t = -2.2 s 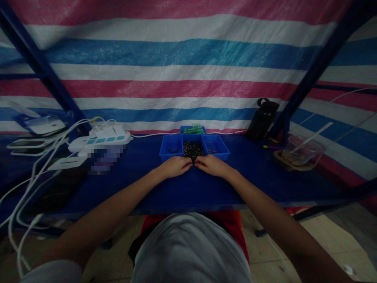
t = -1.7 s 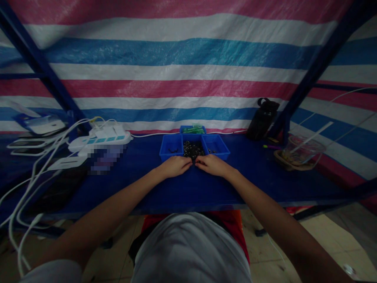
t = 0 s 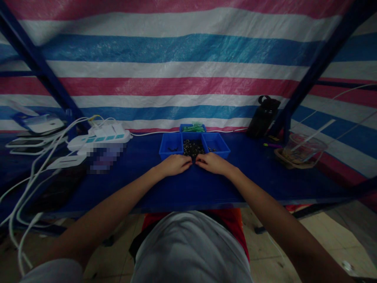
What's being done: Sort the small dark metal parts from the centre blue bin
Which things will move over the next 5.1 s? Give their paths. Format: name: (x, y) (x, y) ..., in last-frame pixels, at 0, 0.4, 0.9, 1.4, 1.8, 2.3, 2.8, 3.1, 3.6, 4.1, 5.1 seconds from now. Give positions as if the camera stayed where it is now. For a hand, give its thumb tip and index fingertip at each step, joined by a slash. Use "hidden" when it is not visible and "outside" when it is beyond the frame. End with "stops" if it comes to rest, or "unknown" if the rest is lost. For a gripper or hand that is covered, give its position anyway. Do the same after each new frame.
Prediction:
left hand: (191, 165)/(190, 166) (191, 165)/(190, 166) (191, 166)/(190, 166) (191, 166)/(190, 166) (193, 167)/(191, 167) (192, 164)/(189, 166) (192, 163)/(190, 164) (194, 165)/(192, 166) (192, 167)/(192, 167) (179, 147)/(176, 149) (192, 170)/(190, 170)
right hand: (197, 164)/(196, 164) (197, 164)/(196, 164) (196, 166)/(195, 164) (196, 164)/(197, 165) (195, 165)/(196, 165) (197, 165)/(196, 165) (197, 164)/(196, 165) (194, 167)/(196, 168) (194, 164)/(197, 165) (198, 161)/(191, 156) (197, 163)/(196, 163)

